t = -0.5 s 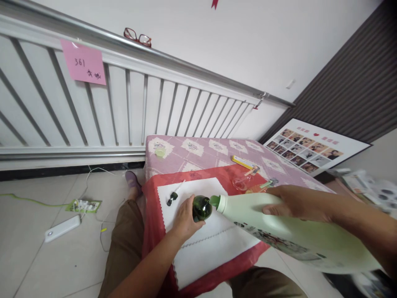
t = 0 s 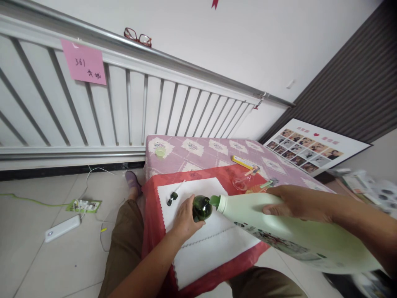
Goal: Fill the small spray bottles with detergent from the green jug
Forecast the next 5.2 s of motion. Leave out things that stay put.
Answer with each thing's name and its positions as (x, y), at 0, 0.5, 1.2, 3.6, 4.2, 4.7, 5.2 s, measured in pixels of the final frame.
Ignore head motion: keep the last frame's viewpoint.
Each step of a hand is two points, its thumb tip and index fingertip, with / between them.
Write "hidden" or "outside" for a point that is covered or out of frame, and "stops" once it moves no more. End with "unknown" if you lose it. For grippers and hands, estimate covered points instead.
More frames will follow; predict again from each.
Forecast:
pale green detergent jug: (298, 233) (298, 233) (297, 233) (297, 232) (298, 233) (291, 234) (269, 219)
right hand: (261, 209)/(264, 210) (261, 210)/(265, 211) (261, 209)/(265, 210) (261, 208)/(266, 209) (262, 207)/(266, 208) (263, 211)/(263, 212) (269, 203)/(260, 199)

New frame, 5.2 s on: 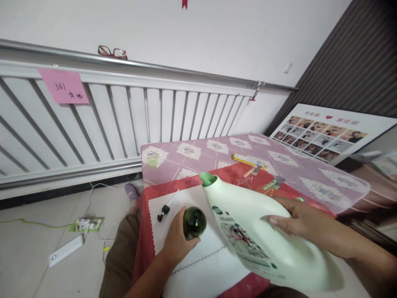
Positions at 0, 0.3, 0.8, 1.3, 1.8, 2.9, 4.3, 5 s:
pale green detergent jug: (264, 234) (230, 192) (218, 187) (217, 188) (217, 187) stops
black spray head with tube: (164, 212) (164, 212) (164, 212) (164, 212) (163, 211) (172, 210) (202, 205) (202, 206)
left hand: (194, 238)/(184, 207) (194, 239)/(183, 208) (191, 231)/(181, 209) (165, 220)/(155, 204) (160, 217)/(158, 214) (167, 211)/(168, 209) (200, 207)/(211, 204) (197, 226)/(190, 202)
right hand: (262, 213)/(254, 207) (241, 196)/(242, 195) (225, 196)/(227, 197) (225, 196)/(229, 198) (225, 195)/(229, 198) (248, 230)/(251, 223) (208, 220)/(206, 214) (198, 212)/(200, 198)

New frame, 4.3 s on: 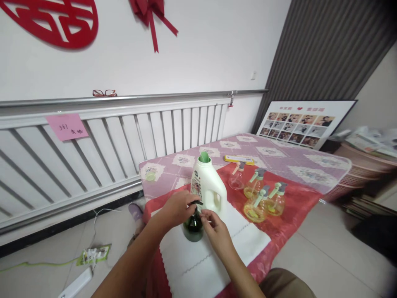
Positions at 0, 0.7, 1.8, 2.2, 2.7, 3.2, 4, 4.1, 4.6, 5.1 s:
left hand: (192, 206)/(202, 202) (195, 227)/(187, 206) (198, 227)/(192, 209) (197, 227)/(191, 209) (197, 226)/(191, 210) (196, 227)/(191, 209) stops
right hand: (201, 216)/(200, 213) (193, 213)/(194, 201) (192, 214)/(189, 209) (193, 216)/(191, 208) (191, 217)/(192, 212) (189, 217)/(193, 206) (190, 217)/(192, 204) (192, 218)/(191, 205) (193, 217)/(191, 206) (189, 219)/(191, 207)

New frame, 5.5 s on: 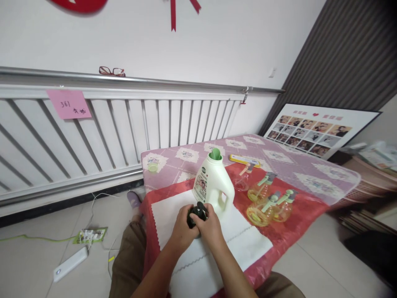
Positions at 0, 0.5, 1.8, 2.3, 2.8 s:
pale green detergent jug: (213, 183) (213, 183) (216, 188) (204, 184) (207, 187)
black spray head with tube: (200, 210) (199, 211) (193, 215) (192, 216) (197, 213)
right hand: (194, 214)/(198, 208) (194, 216)/(197, 209) (225, 202)/(226, 196) (211, 203)/(210, 198) (245, 230)/(239, 226)

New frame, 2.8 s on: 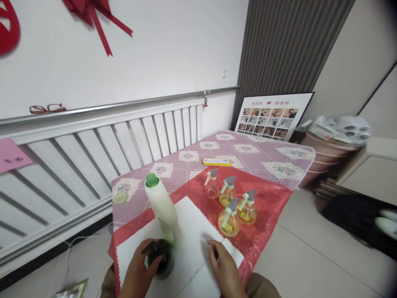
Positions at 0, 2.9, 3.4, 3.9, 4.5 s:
dark green round bottle: (161, 258) (205, 206) stops
black spray head with tube: (153, 248) (207, 190) stops
right hand: (210, 248)/(206, 244) (212, 254)/(208, 254) (212, 253)/(208, 253) (210, 245)/(208, 227) (213, 206)/(224, 179)

